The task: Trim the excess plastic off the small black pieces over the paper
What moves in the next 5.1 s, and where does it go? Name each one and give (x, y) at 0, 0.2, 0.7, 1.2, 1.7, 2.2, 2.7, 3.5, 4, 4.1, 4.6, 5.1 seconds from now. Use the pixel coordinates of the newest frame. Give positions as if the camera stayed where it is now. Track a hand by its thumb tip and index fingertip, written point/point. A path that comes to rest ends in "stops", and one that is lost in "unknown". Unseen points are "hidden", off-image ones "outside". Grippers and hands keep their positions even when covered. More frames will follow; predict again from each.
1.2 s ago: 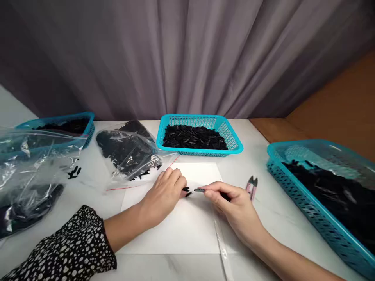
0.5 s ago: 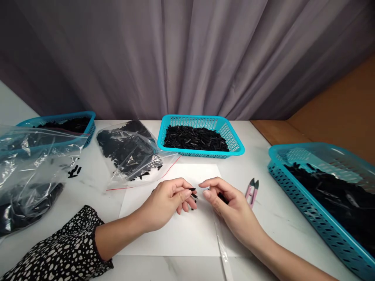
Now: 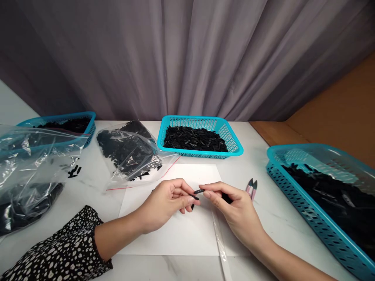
handful of small black pieces: (226, 198) (226, 197) (226, 196) (227, 205) (226, 206) (227, 203) (226, 196) (224, 203) (225, 197) (225, 197) (225, 196) (225, 192)
short black plastic piece: (192, 206) (193, 205) (193, 205) (193, 205) (193, 205) (193, 205) (193, 205) (193, 205) (193, 205) (193, 205) (193, 205) (194, 192)
left hand: (201, 198)/(194, 199) (197, 196)/(190, 194) (194, 183)/(185, 191) (196, 186)/(185, 193) (200, 198)/(190, 199) (193, 190)/(190, 186) (192, 190)/(191, 182) (193, 197)/(191, 189) (194, 215)/(190, 203) (192, 210)/(190, 205) (192, 205)/(191, 205) (190, 191)/(193, 187)
right hand: (204, 190)/(198, 189) (205, 189)/(199, 188) (206, 187)/(204, 195) (217, 182)/(220, 197) (201, 199)/(196, 198) (203, 194)/(199, 196) (206, 187)/(207, 198) (201, 196)/(195, 193) (205, 189)/(203, 195) (205, 188)/(204, 195) (205, 188)/(205, 197) (209, 183)/(212, 193)

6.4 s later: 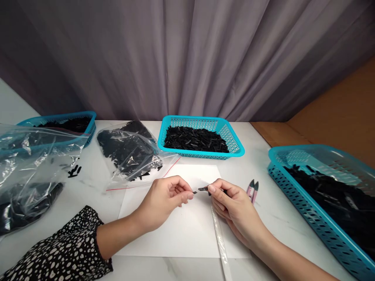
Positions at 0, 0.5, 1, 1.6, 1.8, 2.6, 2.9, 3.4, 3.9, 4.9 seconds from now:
handful of small black pieces: (225, 193) (228, 203) (224, 203) (226, 196) (226, 195) (207, 192) (215, 190) (215, 187) (211, 188) (210, 194)
slim black plastic piece: hidden hidden hidden hidden hidden (175, 201) (181, 233) stops
left hand: (194, 193)/(191, 196) (196, 189)/(191, 191) (192, 190)/(191, 191) (180, 195)/(182, 197) (184, 190)/(183, 194) (191, 182)/(186, 191) (182, 173)/(187, 189) (194, 189)/(190, 197) (191, 186)/(188, 197) (187, 192)/(194, 182)
right hand: (208, 184)/(213, 196) (217, 177)/(221, 195) (203, 195)/(198, 196) (206, 188)/(204, 197) (207, 185)/(208, 197) (189, 188)/(184, 187) (194, 186)/(195, 188) (196, 181)/(200, 190) (196, 183)/(193, 187) (199, 178)/(207, 192)

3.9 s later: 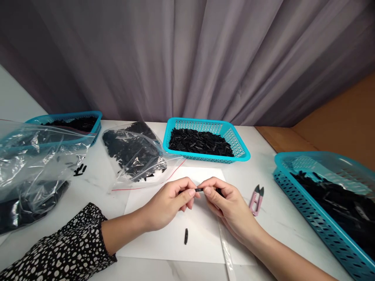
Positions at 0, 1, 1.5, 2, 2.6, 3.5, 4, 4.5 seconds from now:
handful of small black pieces: (219, 191) (217, 197) (216, 200) (223, 192) (222, 191) hidden hidden hidden
left hand: (198, 189)/(195, 200) (193, 194)/(200, 185) (195, 184)/(197, 174) (195, 195)/(198, 178) (189, 182)/(193, 183) (199, 184)/(191, 187) (194, 184)/(197, 179) (197, 187)/(194, 185)
right hand: (203, 185)/(199, 190) (206, 181)/(213, 195) (197, 193)/(190, 188) (203, 186)/(197, 184) (201, 185)/(198, 187) (211, 163)/(207, 179) (218, 152)/(210, 149) (222, 213)/(223, 225)

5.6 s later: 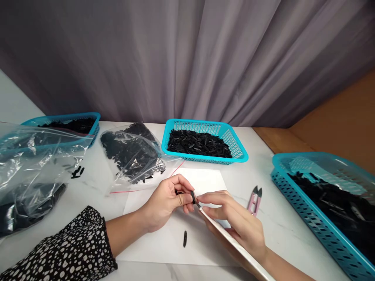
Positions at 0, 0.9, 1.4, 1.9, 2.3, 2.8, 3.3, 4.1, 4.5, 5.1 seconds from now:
white craft knife: (236, 244) (265, 236) (245, 242) (240, 243) (242, 241) (235, 228) (229, 244) stops
left hand: (200, 196)/(192, 191) (203, 198)/(193, 195) (203, 197)/(193, 194) (204, 197)/(193, 195) (203, 199)/(192, 196) (200, 196)/(190, 193) (198, 194)/(189, 191) (195, 191)/(190, 164) (198, 196)/(198, 172) (192, 188)/(194, 178)
right hand: (210, 209)/(208, 219) (218, 199)/(220, 206) (211, 212)/(209, 218) (212, 211)/(207, 216) (221, 193)/(205, 189) (218, 193)/(217, 200) (220, 185)/(210, 176) (198, 194)/(192, 188) (200, 195)/(193, 194) (201, 194)/(196, 196)

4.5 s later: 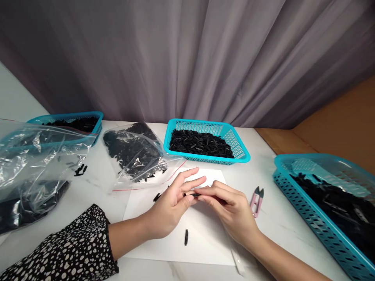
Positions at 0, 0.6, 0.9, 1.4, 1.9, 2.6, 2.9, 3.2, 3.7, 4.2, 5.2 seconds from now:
black piece with excess plastic: (195, 195) (199, 195) (200, 196) (201, 198) (200, 194) (199, 194) (199, 194) (200, 195) (199, 196) (204, 192) hidden
left hand: (200, 195)/(200, 172) (193, 187)/(196, 177) (203, 196)/(199, 181) (198, 196)/(201, 183) (195, 195)/(197, 182) (200, 195)/(193, 189) (198, 192)/(191, 185) (195, 193)/(192, 187) (195, 195)/(193, 186) (192, 188)/(189, 177) (192, 185)/(195, 176)
right hand: (202, 194)/(195, 193) (202, 193)/(198, 195) (202, 196)/(195, 200) (204, 195)/(198, 196) (204, 194)/(201, 194) (204, 203)/(201, 209) (213, 187)/(213, 193) (214, 182)/(211, 184) (206, 197)/(199, 197) (207, 192)/(205, 191) (215, 180)/(208, 176)

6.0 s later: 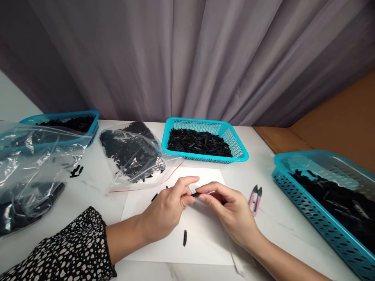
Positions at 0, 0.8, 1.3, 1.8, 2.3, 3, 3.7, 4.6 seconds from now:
left hand: (187, 196)/(198, 182) (179, 195)/(190, 192) (186, 187)/(189, 189) (195, 193)/(195, 180) (196, 191)/(193, 181) (194, 183)/(189, 178) (198, 191)/(199, 182) (196, 188)/(194, 195)
right hand: (200, 193)/(197, 195) (203, 187)/(200, 187) (204, 187)/(202, 188) (199, 190)/(193, 187) (201, 191)/(194, 190) (204, 185)/(202, 194) (203, 188)/(200, 198) (227, 205)/(226, 218)

